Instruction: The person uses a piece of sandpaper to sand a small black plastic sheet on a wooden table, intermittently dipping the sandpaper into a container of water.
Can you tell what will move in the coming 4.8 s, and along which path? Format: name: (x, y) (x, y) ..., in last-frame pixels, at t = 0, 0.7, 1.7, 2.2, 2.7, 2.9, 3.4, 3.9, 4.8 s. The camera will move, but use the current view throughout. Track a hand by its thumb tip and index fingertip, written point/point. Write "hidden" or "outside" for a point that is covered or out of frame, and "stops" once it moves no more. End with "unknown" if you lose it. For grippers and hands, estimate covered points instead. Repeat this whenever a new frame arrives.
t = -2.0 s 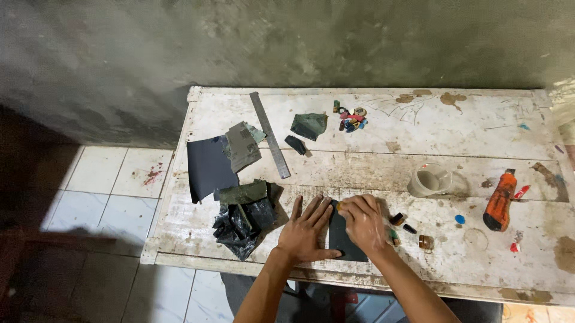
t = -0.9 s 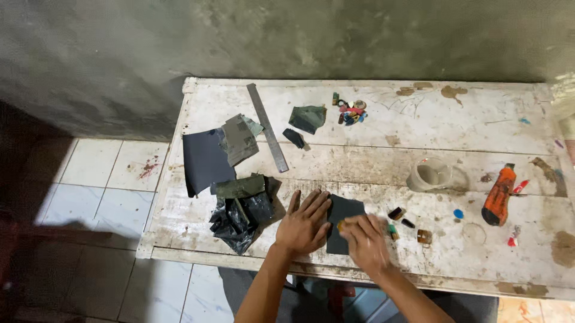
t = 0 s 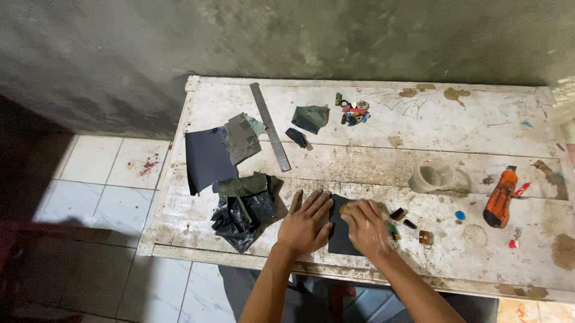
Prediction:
small amber plastic piece: (345, 209) (345, 209) (345, 226) (348, 246) (347, 231) (348, 241) (347, 237) (346, 204) (448, 165)
right hand: (340, 212)/(346, 218) (346, 211)/(346, 214) (349, 229)/(348, 230) (348, 250)/(350, 249) (349, 235)/(348, 235) (350, 244)/(350, 248) (348, 240)/(351, 245) (345, 209)/(346, 205) (446, 165)/(451, 165)

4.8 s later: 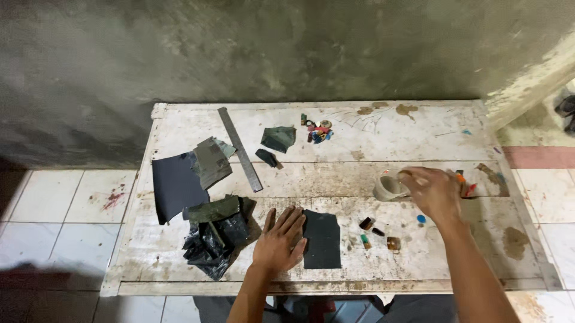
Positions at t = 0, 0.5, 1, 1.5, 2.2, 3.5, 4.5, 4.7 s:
small amber plastic piece: (402, 176) (400, 174) (398, 173) (324, 257) (316, 230) (320, 239) (317, 226) (328, 250)
right hand: (400, 176)/(405, 175) (404, 191)/(381, 186) (406, 174)/(396, 166) (327, 260)/(325, 252) (310, 222)/(311, 220) (317, 238)/(321, 227) (314, 227)/(318, 215) (324, 252)/(326, 245)

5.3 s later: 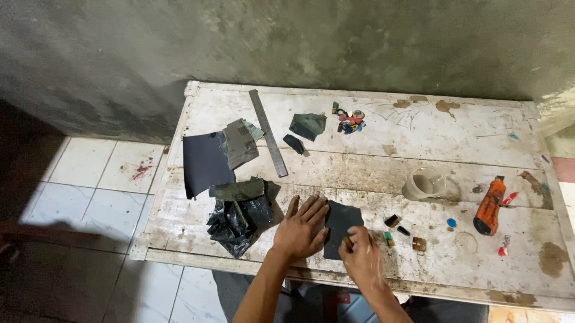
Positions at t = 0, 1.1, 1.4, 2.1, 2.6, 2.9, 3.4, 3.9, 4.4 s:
small amber plastic piece: (348, 242) (346, 242) (341, 220) (346, 223) (343, 223) (348, 248) (348, 250) (340, 213) (353, 221)
right hand: (344, 243)/(350, 232) (341, 240)/(344, 240) (337, 218)/(338, 214) (341, 223)/(343, 218) (339, 222)/(341, 217) (344, 248)/(345, 240) (344, 251)/(346, 244) (340, 213)/(337, 206) (349, 215)/(346, 213)

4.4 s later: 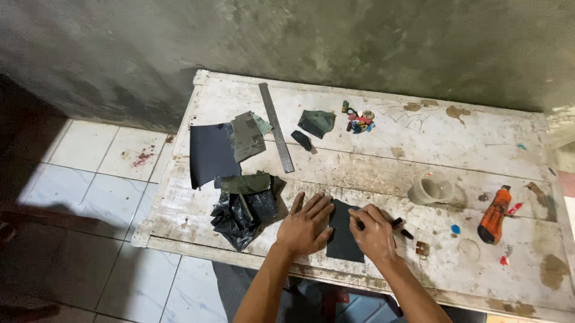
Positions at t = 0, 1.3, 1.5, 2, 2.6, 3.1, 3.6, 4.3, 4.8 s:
small amber plastic piece: (358, 221) (349, 211) (361, 224) (358, 217) (355, 216) (352, 211) (356, 213) (354, 213) (373, 232)
right hand: (353, 215)/(350, 212) (345, 206)/(344, 202) (355, 221)/(354, 217) (348, 210)/(345, 205) (351, 215)/(356, 206) (346, 207)/(350, 199) (348, 208)/(349, 205) (348, 207)/(347, 205) (378, 236)/(371, 221)

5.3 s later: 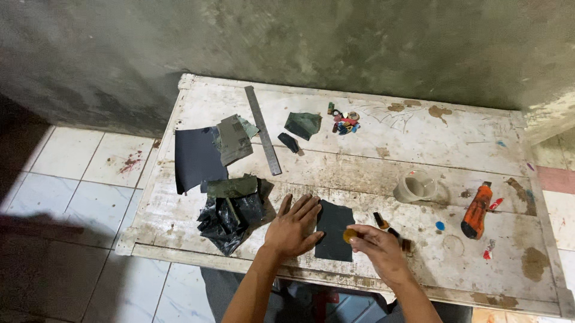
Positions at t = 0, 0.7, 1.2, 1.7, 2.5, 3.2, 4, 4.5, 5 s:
small amber plastic piece: (349, 235) (331, 238) (334, 239) (331, 216) (332, 235) (333, 255) (332, 256) (332, 257) (329, 238)
left hand: (323, 235)/(320, 206) (321, 232)/(320, 204) (321, 235)/(320, 206) (321, 243)/(318, 215) (335, 282)/(327, 255) (331, 287)/(323, 254) stops
right hand: (351, 241)/(349, 229) (332, 243)/(330, 235) (334, 246)/(334, 242) (329, 222)/(329, 217) (329, 253)/(328, 244) (331, 261)/(331, 252) (327, 251)/(324, 247) (336, 260)/(331, 253) (328, 243)/(328, 236)

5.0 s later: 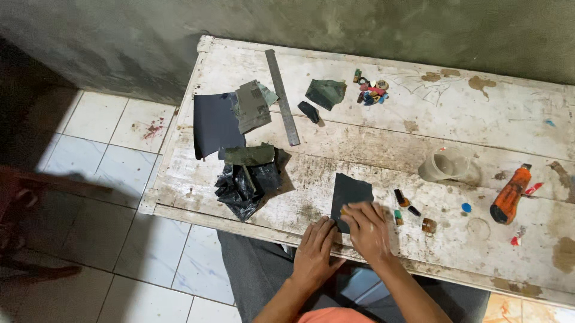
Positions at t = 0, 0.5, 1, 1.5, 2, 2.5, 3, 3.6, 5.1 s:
small amber plastic piece: (344, 211) (346, 205) (350, 213) (359, 227) (366, 191) (370, 216) (368, 198) (358, 192) (407, 217)
left hand: (345, 257)/(336, 229) (352, 258)/(339, 221) (350, 260)/(339, 219) (345, 260)/(341, 218) (349, 255)/(340, 218) (359, 256)/(342, 217) (373, 234)/(362, 201) (372, 231)/(361, 199) (357, 193)/(352, 173)
right hand: (343, 216)/(343, 209) (346, 208)/(343, 206) (349, 217)/(349, 212) (359, 231)/(359, 222) (364, 193)/(365, 191) (368, 222)/(367, 211) (370, 201)/(368, 194) (357, 194)/(354, 189) (419, 221)/(401, 204)

